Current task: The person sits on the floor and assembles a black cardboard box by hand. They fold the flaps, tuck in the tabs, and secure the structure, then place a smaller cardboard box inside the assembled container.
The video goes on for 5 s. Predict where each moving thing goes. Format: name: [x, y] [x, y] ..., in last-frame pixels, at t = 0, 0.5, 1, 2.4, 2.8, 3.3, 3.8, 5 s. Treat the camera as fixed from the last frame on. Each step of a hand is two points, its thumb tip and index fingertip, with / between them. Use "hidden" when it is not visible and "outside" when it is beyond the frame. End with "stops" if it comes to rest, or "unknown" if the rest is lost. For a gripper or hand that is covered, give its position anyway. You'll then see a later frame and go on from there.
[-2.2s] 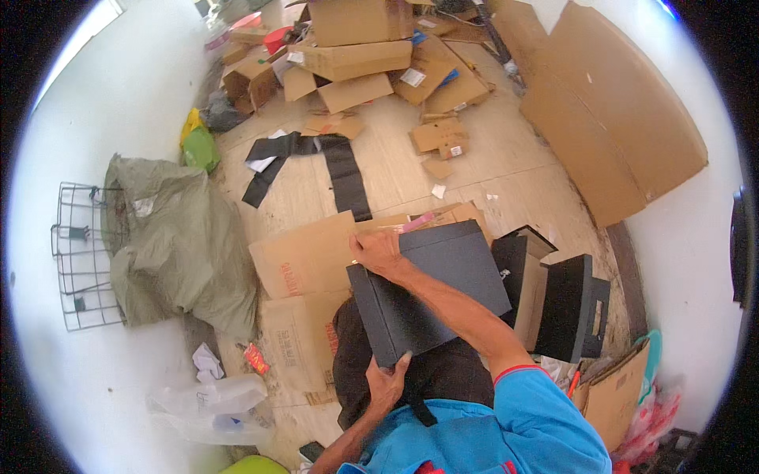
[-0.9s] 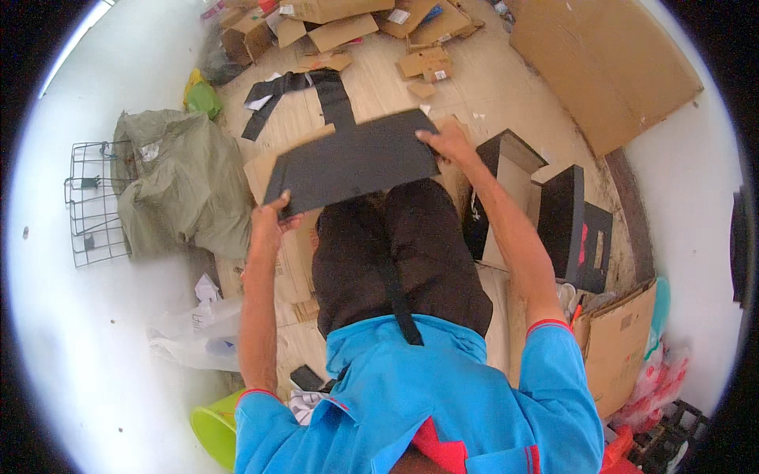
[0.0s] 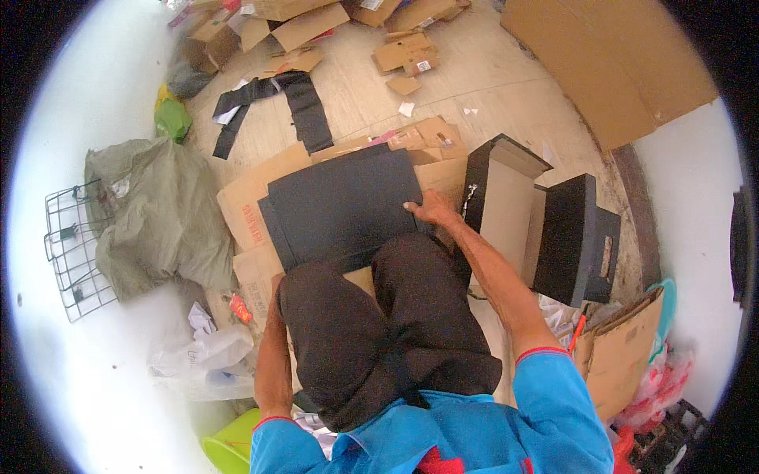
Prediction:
flat black cardboard panel: [342, 211] [353, 215] [359, 219] [358, 217] [364, 212] [365, 228] [374, 207] [349, 194]
black gift box with red LOVE heart: [536, 228] [536, 228] [536, 228] [536, 228] [536, 228] [536, 228] [536, 228] [532, 243]
left hand: [301, 275]/[294, 281] [311, 294]/[309, 290] [276, 285]/[263, 282] [273, 293]/[279, 299] [329, 188]/[323, 169] [342, 183]/[339, 163] [337, 180]/[337, 163] [522, 244]/[545, 240]
right hand: [405, 206]/[426, 199] [409, 216]/[423, 205] [400, 186]/[421, 184] [353, 178]/[357, 167] [351, 178]/[357, 166] [345, 191]/[349, 181] [368, 184]/[370, 169] [514, 306]/[526, 303]

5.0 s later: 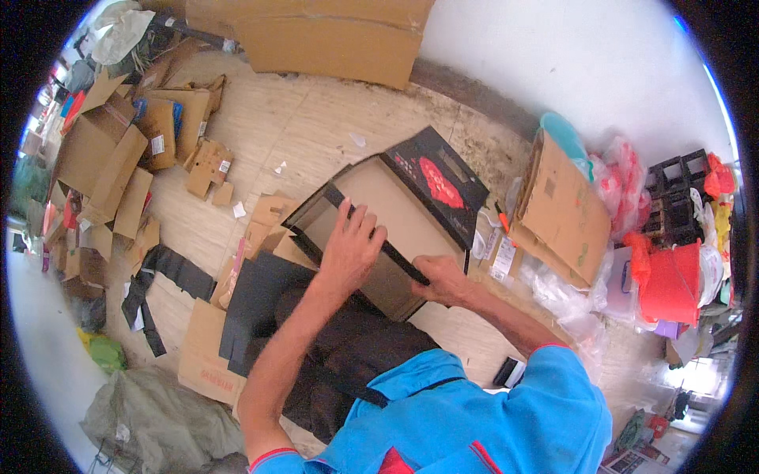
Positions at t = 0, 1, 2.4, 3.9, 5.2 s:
black gift box with red LOVE heart: [389, 223] [397, 184] [376, 197] [333, 227] [322, 212]
left hand: [370, 243]/[380, 224] [339, 251]/[357, 214] [327, 203]/[308, 195] [327, 198]/[285, 147] [255, 235]/[223, 236]
right hand: [413, 281]/[420, 269] [522, 132]/[524, 151] [450, 68]/[463, 91] [376, 77]/[404, 103] [365, 99]/[383, 126]

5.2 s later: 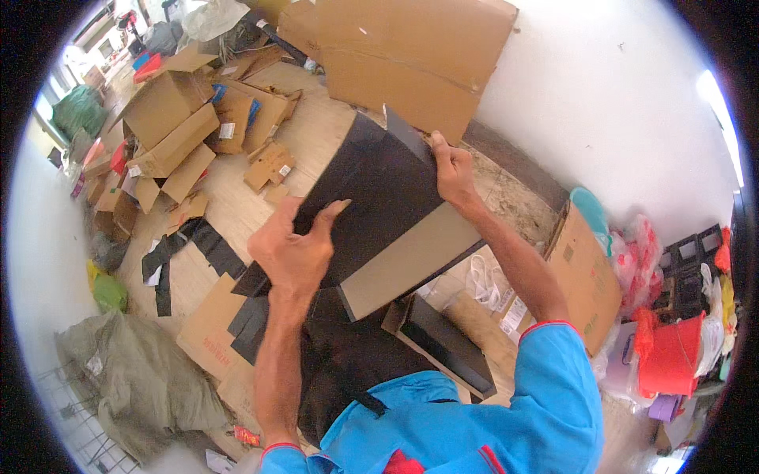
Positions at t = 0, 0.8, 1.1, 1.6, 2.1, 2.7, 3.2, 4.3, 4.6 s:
black gift box with red LOVE heart: [379, 219] [389, 281] [385, 304] [388, 261] [348, 257] [348, 276] [335, 260] [356, 243] [374, 238]
black cardboard panel with torn corner: hidden hidden hidden hidden hidden hidden hidden [301, 293] [321, 296]
left hand: [337, 204]/[312, 197] [358, 336]/[367, 319] [340, 337]/[342, 317] [285, 316]/[274, 305] [297, 301]/[277, 255] [285, 337]/[267, 315] [241, 304]/[216, 286] [303, 251]/[291, 241] [338, 243]/[320, 225]
right hand: [436, 139]/[443, 164] [441, 243]/[439, 223] [458, 233]/[457, 230] [433, 260]/[440, 265] [364, 278]/[387, 276] [405, 285]/[426, 278] [445, 245]/[467, 243] [346, 177]/[364, 179] [361, 171]/[370, 173]

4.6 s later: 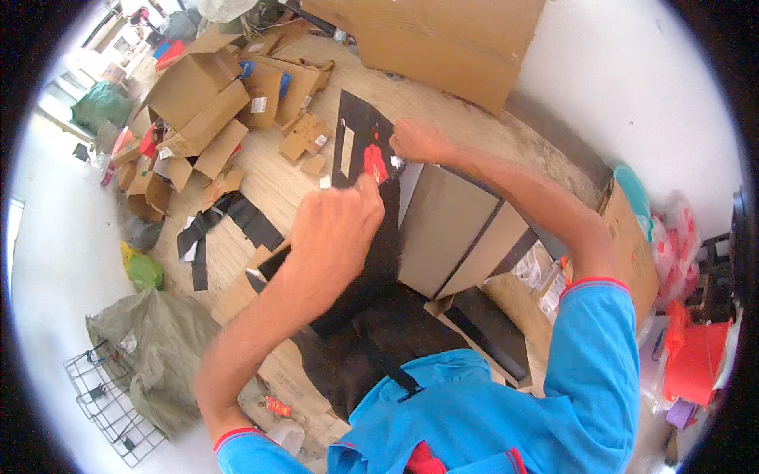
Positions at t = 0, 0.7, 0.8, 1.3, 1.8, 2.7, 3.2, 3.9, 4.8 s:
black gift box with red LOVE heart: [409, 213] [446, 205] [463, 196] [470, 199] stops
black cardboard panel with torn corner: [356, 273] [336, 275] [296, 284] [291, 309] [325, 292] [319, 279] [341, 294] [349, 299] [349, 299]
stack of flattened brown cardboard: [261, 296] [261, 296] [261, 296] [261, 296] [261, 296] [261, 296] [261, 296] [261, 296] [339, 303]
left hand: [372, 219]/[352, 201] [299, 267]/[281, 266] [235, 283]/[219, 279] [232, 342]/[233, 344] [277, 320]/[272, 316] [259, 311]/[258, 313] [301, 338]/[279, 344] [297, 391]/[283, 401] [297, 250]/[280, 241]
right hand: [396, 142]/[405, 144] [460, 138]/[454, 130] [474, 125]/[471, 118] [555, 135]/[561, 138] [373, 241]/[378, 253] [359, 227]/[371, 219] [394, 270]/[410, 261] [414, 299]/[424, 292] [392, 325]/[395, 327]

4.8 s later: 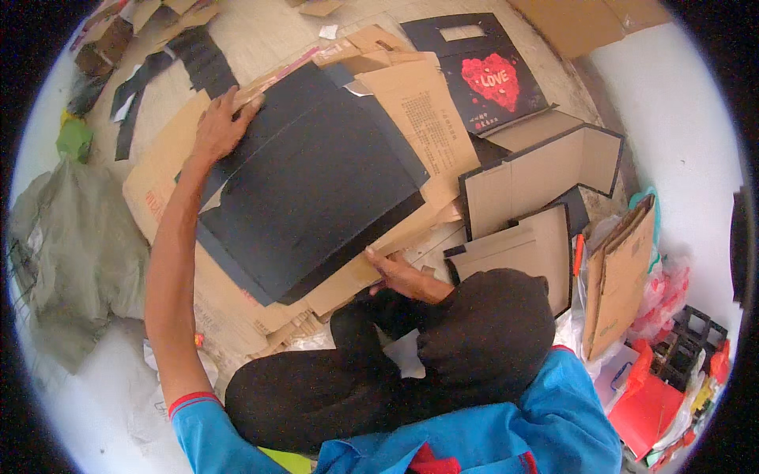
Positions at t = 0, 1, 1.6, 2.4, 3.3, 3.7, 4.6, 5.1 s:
flat black cardboard panel: [267, 116] hidden [269, 115] [259, 120] [238, 136] hidden hidden [318, 221]
black cardboard panel with torn corner: [318, 196] [303, 186] [307, 182] [305, 185] [304, 184] [284, 185] [287, 171] [248, 174]
stack of flattened brown cardboard: [308, 201] [317, 190] [271, 155] [248, 157] [280, 177] [339, 159] [355, 146] [241, 290]
left hand: [254, 103]/[233, 89] [240, 96]/[235, 99] [261, 83]/[243, 99] [247, 68]/[240, 60] [219, 111]/[219, 116] [221, 112]/[215, 123] [273, 184]/[246, 138] [259, 180]/[236, 138]
right hand: [366, 254]/[364, 255] [352, 237]/[353, 232] [352, 249]/[358, 250] [356, 247]/[361, 242] [345, 234]/[342, 239] [354, 257]/[347, 262] [380, 201]/[380, 217] [532, 223]/[551, 212]

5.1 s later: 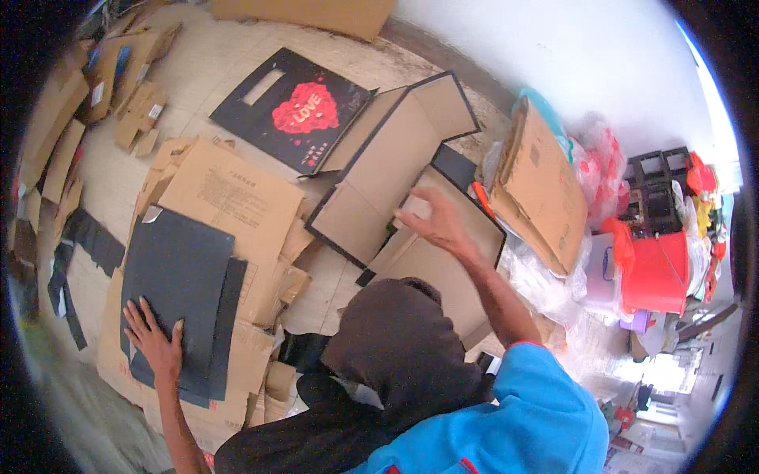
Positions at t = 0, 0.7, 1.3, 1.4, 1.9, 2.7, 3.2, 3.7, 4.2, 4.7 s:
tan cardboard panel with black edge: [439, 261] [442, 233] [226, 218] [184, 232] [93, 358] [163, 330] [171, 305] [177, 307] stops
shallow black tray with tan interior: hidden hidden hidden hidden hidden [383, 235] [383, 235] [383, 235] [457, 228] [614, 275]
left hand: [175, 319]/[141, 298] [199, 299]/[189, 283] [190, 264]/[210, 266] [149, 288]/[172, 279] [95, 401]/[86, 362] [155, 397]/[134, 399] [154, 335]/[129, 337] [148, 342]/[125, 335] [157, 316]/[140, 298] [326, 249]/[373, 186]
right hand: [402, 214]/[418, 190] [470, 213]/[471, 210] [302, 212]/[299, 193] [306, 257]/[294, 221] [225, 274]/[201, 254] [247, 242]/[206, 228] [232, 240]/[222, 221] [352, 246]/[358, 214] [434, 276]/[434, 257] [475, 250]/[463, 233]

